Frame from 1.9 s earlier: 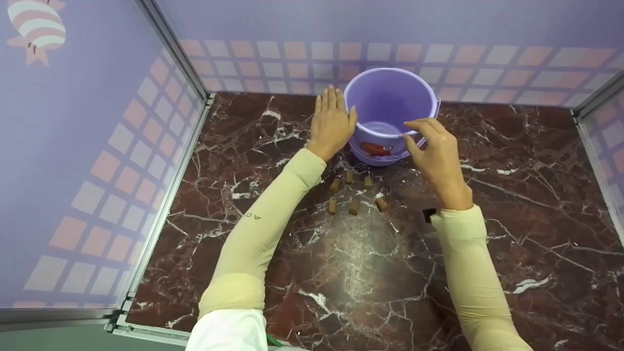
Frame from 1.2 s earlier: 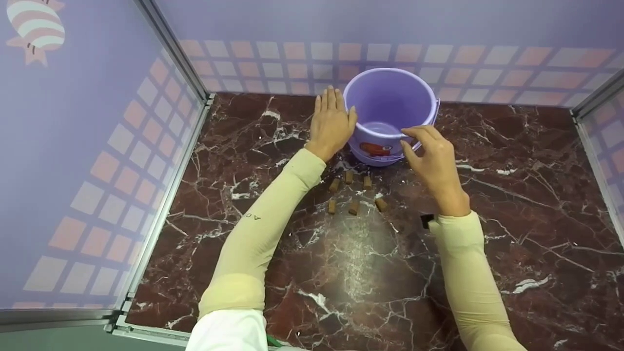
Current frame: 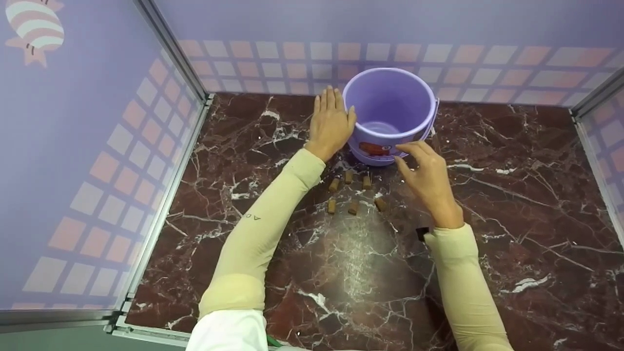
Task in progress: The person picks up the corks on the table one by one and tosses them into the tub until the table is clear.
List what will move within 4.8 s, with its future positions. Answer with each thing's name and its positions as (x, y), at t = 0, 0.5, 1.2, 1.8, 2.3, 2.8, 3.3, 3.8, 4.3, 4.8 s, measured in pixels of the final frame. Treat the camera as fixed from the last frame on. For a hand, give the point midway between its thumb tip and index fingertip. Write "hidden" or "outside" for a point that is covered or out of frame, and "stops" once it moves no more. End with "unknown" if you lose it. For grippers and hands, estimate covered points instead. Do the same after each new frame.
right hand: (393, 149) (388, 156) (384, 167) (383, 178) (380, 184) (379, 189) (376, 192) (374, 197) stops

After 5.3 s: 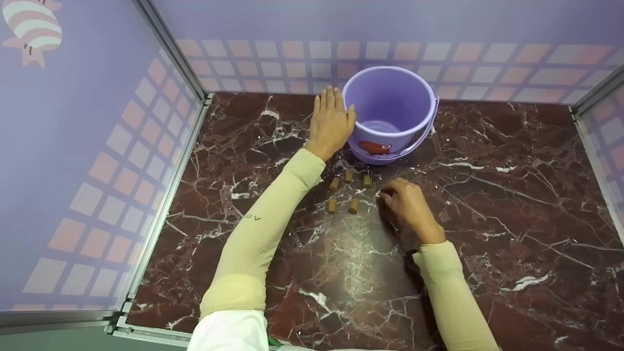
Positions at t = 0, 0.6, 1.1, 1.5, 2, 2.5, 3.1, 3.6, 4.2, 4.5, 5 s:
small brown cork: (382, 193) (386, 180) (389, 167) (391, 157) (390, 145) (392, 129) (389, 119) (388, 118) hidden hidden hidden
right hand: (379, 188) (384, 174) (387, 163) (389, 155) (388, 140) (390, 124) (386, 116) (385, 115) (386, 117) (391, 113) (410, 100)

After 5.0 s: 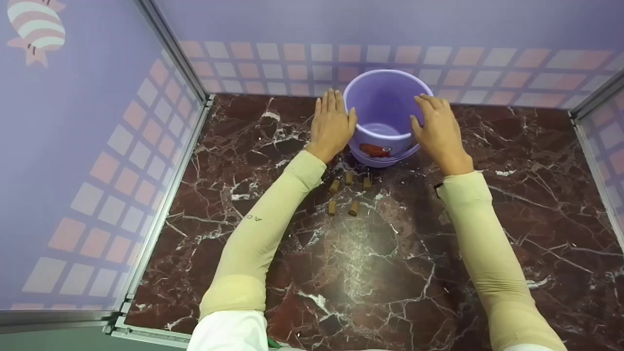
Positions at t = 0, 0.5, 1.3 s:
right hand: (410, 103) (417, 99) (422, 97)

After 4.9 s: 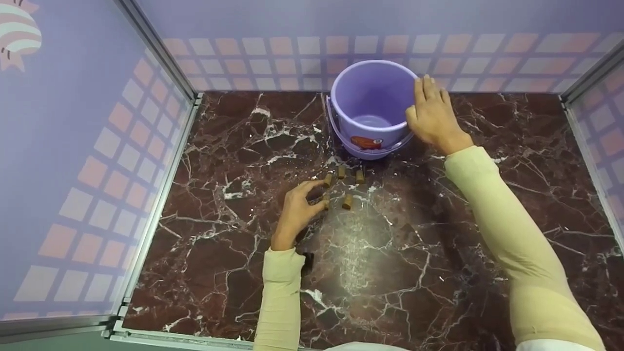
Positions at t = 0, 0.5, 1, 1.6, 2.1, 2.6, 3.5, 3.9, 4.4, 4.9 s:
small brown cork: (326, 201) (326, 201) (325, 201) (326, 201) (325, 200) (327, 198) (328, 180) (333, 169) (340, 150) (346, 132)
left hand: (322, 187) (322, 196) (322, 197) (323, 196) (323, 195) (324, 194) (327, 175) (331, 165) (337, 146) (344, 129)

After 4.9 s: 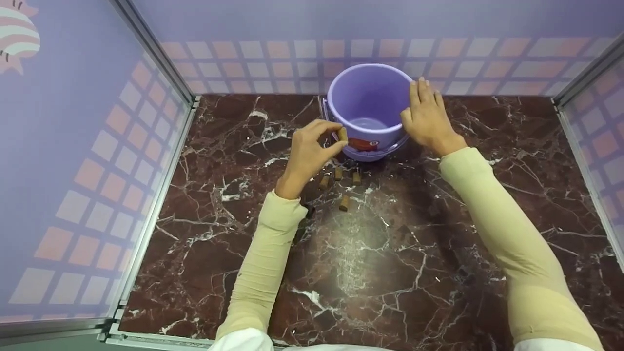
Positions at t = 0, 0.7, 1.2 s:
small brown cork: (342, 135) (350, 114) (357, 108)
left hand: (340, 131) (348, 111) (354, 106)

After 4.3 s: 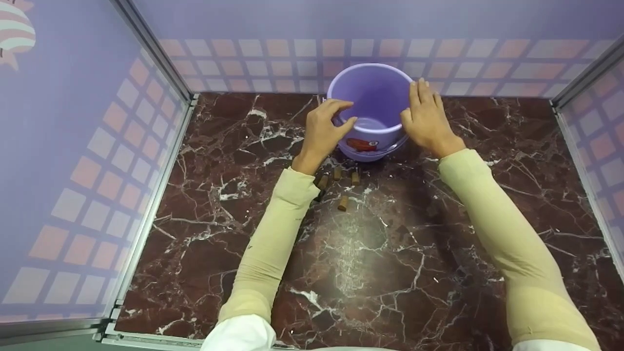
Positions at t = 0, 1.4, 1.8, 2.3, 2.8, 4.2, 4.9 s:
left hand: (350, 108) (330, 134) (325, 144) (321, 155) (319, 164) (319, 175) (324, 178)

